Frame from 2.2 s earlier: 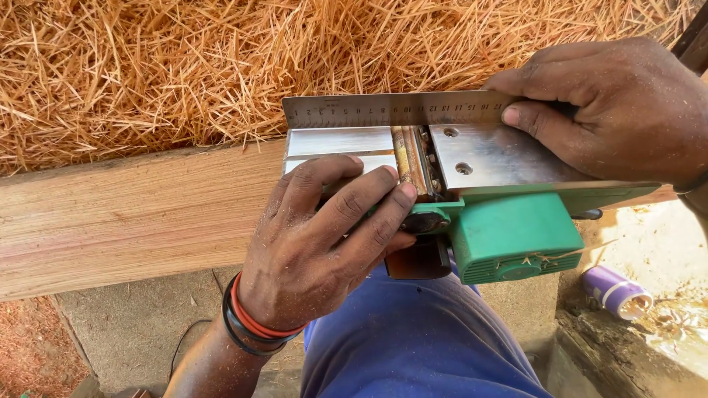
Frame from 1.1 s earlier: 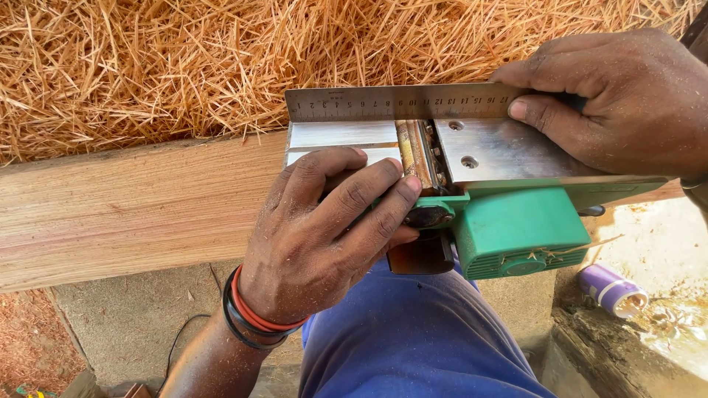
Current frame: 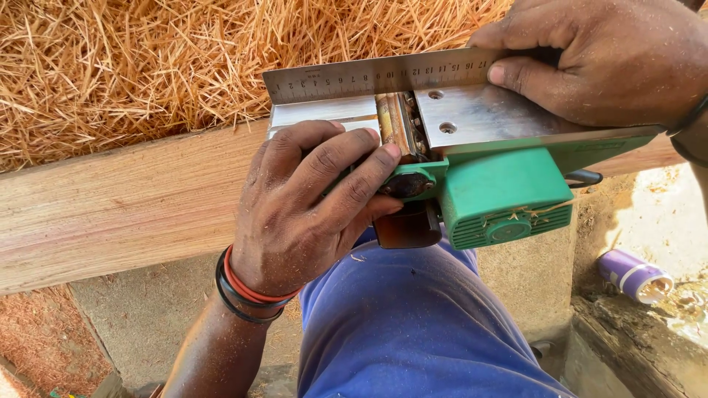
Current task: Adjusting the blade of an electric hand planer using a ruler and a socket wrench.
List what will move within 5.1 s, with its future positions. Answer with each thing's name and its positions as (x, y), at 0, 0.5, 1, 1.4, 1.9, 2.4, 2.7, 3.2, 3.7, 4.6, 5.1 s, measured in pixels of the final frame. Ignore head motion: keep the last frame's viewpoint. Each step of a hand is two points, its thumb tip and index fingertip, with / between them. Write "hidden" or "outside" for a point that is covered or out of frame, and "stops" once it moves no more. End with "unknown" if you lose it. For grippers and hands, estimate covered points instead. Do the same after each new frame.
left hand: (395, 209)/(396, 149) (393, 208)/(394, 149) (394, 207)/(396, 150) (395, 207)/(394, 149) (394, 209)/(391, 151) (392, 211)/(392, 151) (393, 209)/(390, 154) (393, 212)/(390, 155) (418, 204)/(377, 41) (407, 202)/(376, 99) (404, 199)/(376, 99)

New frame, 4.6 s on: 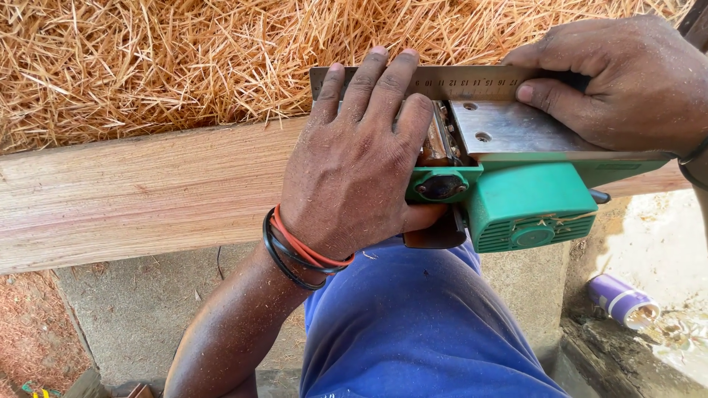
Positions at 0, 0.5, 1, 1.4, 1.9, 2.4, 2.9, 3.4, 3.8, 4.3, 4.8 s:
left hand: (432, 204)/(414, 103) (431, 200)/(414, 103) (430, 201)/(416, 113) (433, 198)/(418, 112) (428, 191)/(435, 156) (428, 198)/(438, 152) (423, 205)/(431, 157) stops

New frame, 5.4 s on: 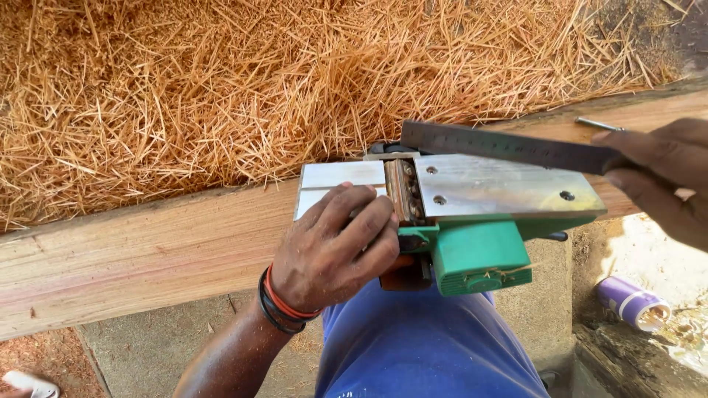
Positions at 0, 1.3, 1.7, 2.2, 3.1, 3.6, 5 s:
steel ruler: (531, 151) (533, 172) (530, 171) (552, 185) (418, 174) (416, 176) (411, 177)
left hand: (400, 255)/(392, 228) (394, 253)/(383, 239) (392, 251)/(383, 236) (388, 249)/(388, 235) (408, 245)/(395, 205) (408, 244)/(394, 204) (398, 240)/(395, 207)
right hand: (613, 175)/(599, 141) (619, 185)/(599, 152) (618, 183)/(602, 149) (651, 211)/(631, 183) (490, 190)/(478, 156) (488, 191)/(474, 157) (481, 191)/(469, 159)

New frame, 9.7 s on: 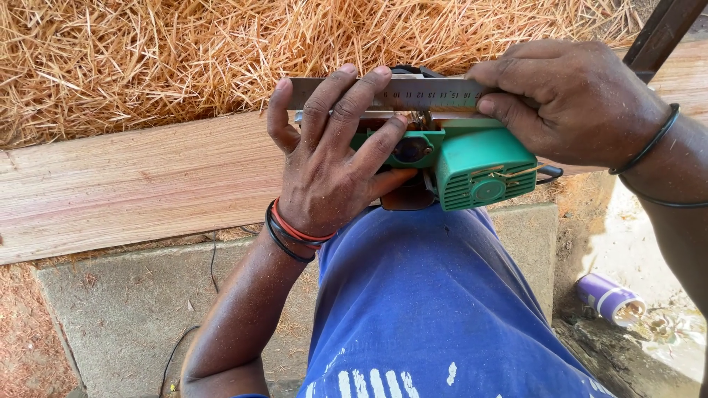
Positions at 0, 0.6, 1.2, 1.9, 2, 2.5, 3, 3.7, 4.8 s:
left hand: (408, 167)/(399, 127) (405, 167)/(399, 127) (403, 168)/(401, 122) (402, 169)/(395, 129) (403, 170)/(397, 127) (404, 153)/(391, 135) (406, 156)/(395, 135) (401, 151)/(391, 135) (408, 159)/(385, 141)

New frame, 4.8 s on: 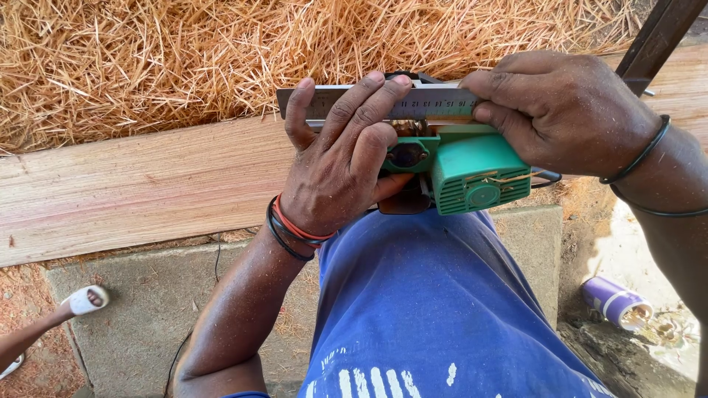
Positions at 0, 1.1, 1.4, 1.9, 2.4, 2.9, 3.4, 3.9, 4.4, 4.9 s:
steel ruler: (409, 104) (413, 63) (412, 72) (408, 75) stops
left hand: (409, 158)/(386, 142) (437, 166)/(401, 66) (424, 176)/(394, 44) (420, 178)/(393, 44) (419, 165)/(386, 53) (420, 168)/(387, 53) (415, 166)/(386, 54) (415, 171)/(384, 55) (410, 170)/(385, 56) (409, 175)/(387, 57)
right hand: (480, 114)/(463, 93) (476, 77)/(468, 53) (471, 85)/(463, 62) (470, 88)/(460, 67) stops

